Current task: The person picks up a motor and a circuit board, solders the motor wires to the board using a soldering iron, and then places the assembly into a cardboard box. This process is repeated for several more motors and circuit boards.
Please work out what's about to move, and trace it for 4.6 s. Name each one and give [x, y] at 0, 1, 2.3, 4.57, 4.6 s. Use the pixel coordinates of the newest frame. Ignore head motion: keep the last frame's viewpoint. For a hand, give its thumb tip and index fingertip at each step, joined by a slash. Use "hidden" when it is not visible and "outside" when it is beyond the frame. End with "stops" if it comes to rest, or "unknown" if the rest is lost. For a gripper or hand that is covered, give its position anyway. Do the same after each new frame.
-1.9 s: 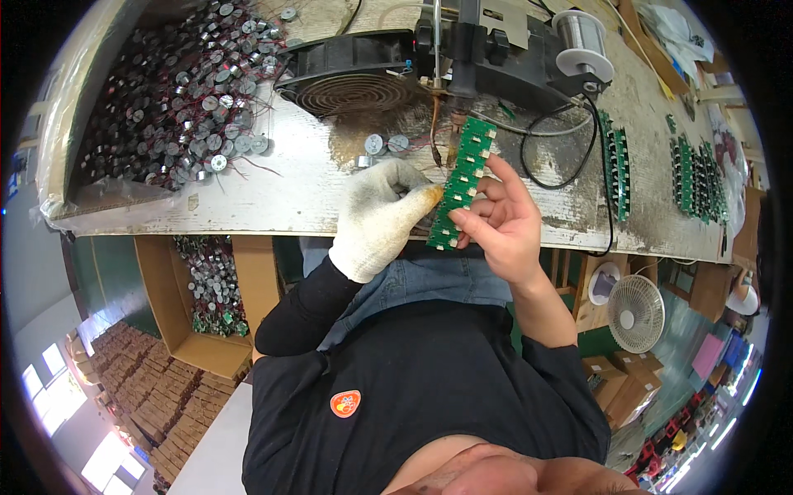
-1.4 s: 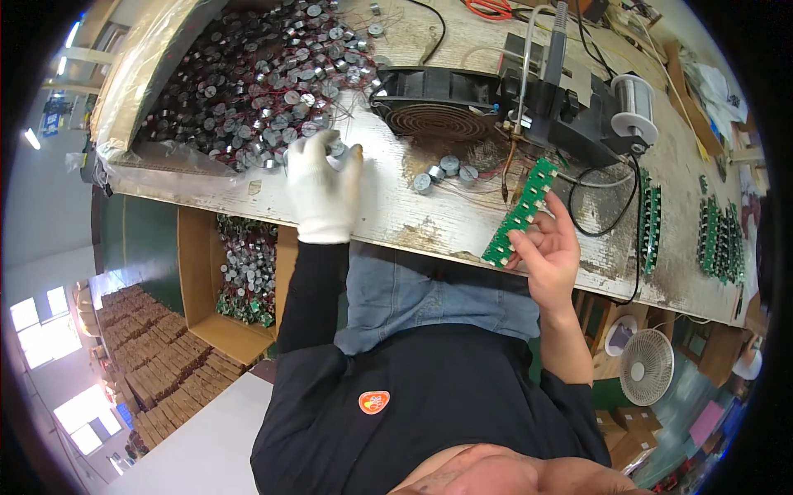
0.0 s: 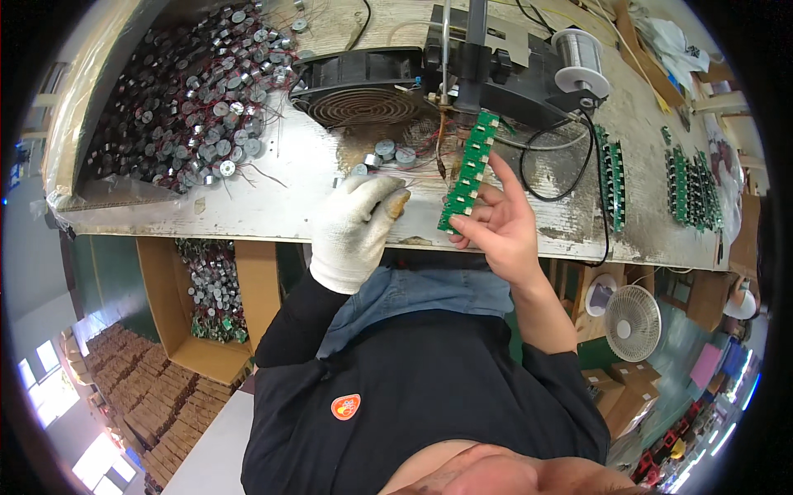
small silver motor with wires: [341, 183] hidden hidden [362, 187] [362, 187]
small silver motor with wires: [228, 167] [228, 167] [228, 167] [231, 182] [233, 184]
left hand: [398, 197]/[395, 186] [436, 200]/[428, 205] [432, 189]/[428, 194] [274, 188]/[268, 177] [282, 188]/[277, 178]

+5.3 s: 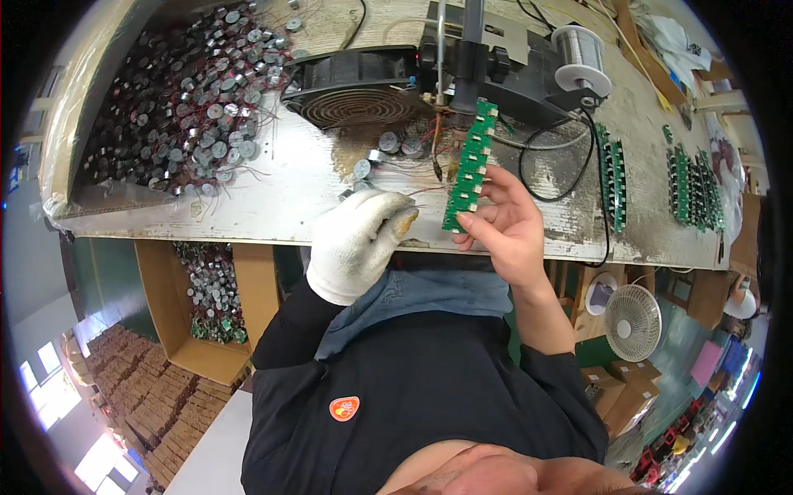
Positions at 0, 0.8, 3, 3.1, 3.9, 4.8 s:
green circuit board strip: [471, 166] [475, 153] hidden hidden [477, 154] [482, 146]
small silver motor with wires: [361, 188] hidden [380, 175] stops
small silver motor with wires: hidden hidden [234, 156] [234, 157] [328, 205] hidden
left hand: [406, 218]/[405, 204] [430, 195]/[425, 195] [247, 188]/[243, 166] [244, 183]/[243, 163] [392, 215]/[389, 204] [425, 198]/[430, 204]

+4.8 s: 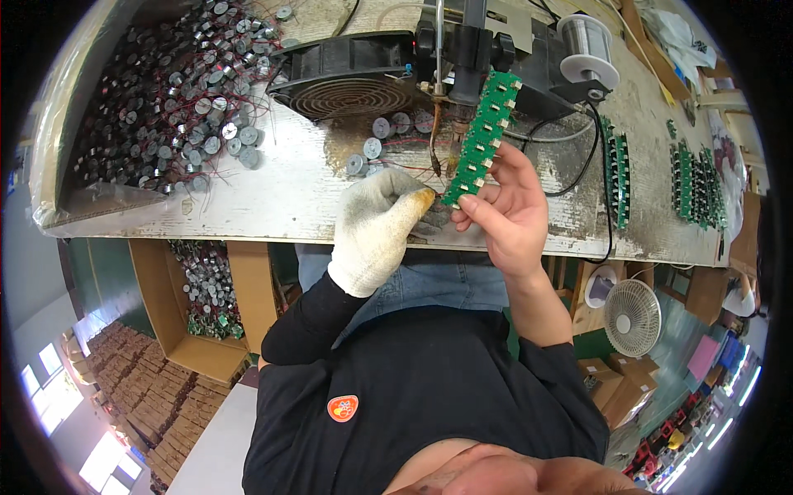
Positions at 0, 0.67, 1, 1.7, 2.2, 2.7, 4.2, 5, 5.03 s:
green circuit board strip: [482, 139] [485, 133] [484, 136] [485, 139] [484, 141] [507, 228] [522, 145] [526, 132] [534, 129]
small silver motor with wires: [356, 165] [362, 161] [360, 161] [362, 160] [361, 161] [404, 196] hidden hidden hidden
small silver motor with wires: [374, 170] hidden hidden hidden [377, 167] [413, 212] hidden hidden hidden
left hand: [422, 193]/[428, 198] [422, 187]/[426, 194] [419, 188]/[426, 194] [426, 191]/[426, 195] [423, 190]/[424, 196] [418, 266]/[416, 254] [530, 152]/[546, 144] [542, 151]/[541, 127] [543, 149]/[542, 126]
right hand: [469, 200]/[488, 141] [470, 195]/[492, 134] [467, 197]/[487, 137] [466, 201]/[489, 141] [466, 203]/[487, 146] [491, 285]/[513, 227] [578, 138]/[568, 154] [584, 132]/[556, 135] [581, 130]/[557, 132]

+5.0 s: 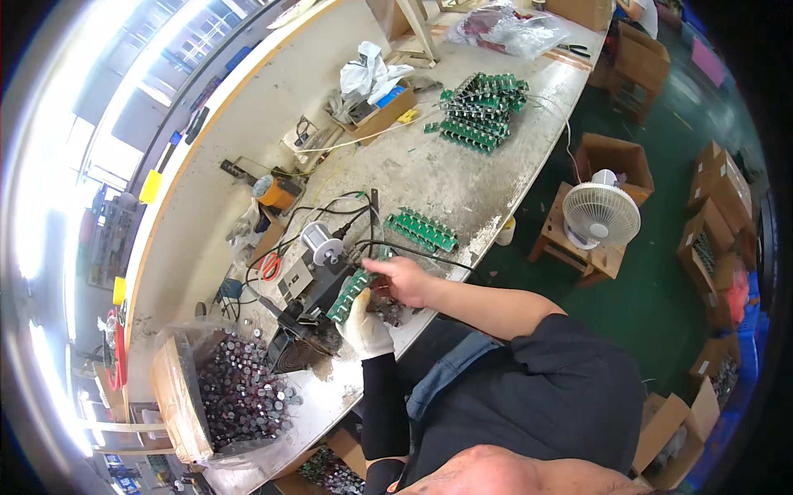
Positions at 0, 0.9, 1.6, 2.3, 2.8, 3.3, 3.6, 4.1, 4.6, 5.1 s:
green circuit board strip: [352, 292] [371, 274] [385, 273] [393, 265] [387, 263] [351, 356] [333, 487] hidden hidden hidden
left hand: [365, 292]/[358, 282] [367, 291]/[362, 281] [381, 296]/[375, 284] [389, 298]/[378, 291] [402, 293]/[377, 275] [374, 357]/[375, 354] [330, 477]/[332, 474] [345, 476]/[342, 478] [329, 401]/[318, 401] [321, 402]/[308, 404]
right hand: [363, 263]/[366, 274] [380, 264]/[377, 263] [386, 272]/[380, 256] [386, 279]/[393, 264] [383, 285]/[380, 264] [410, 239]/[400, 239] [387, 259]/[385, 260] [425, 198]/[436, 174] [429, 205]/[438, 188] [430, 215]/[435, 197]

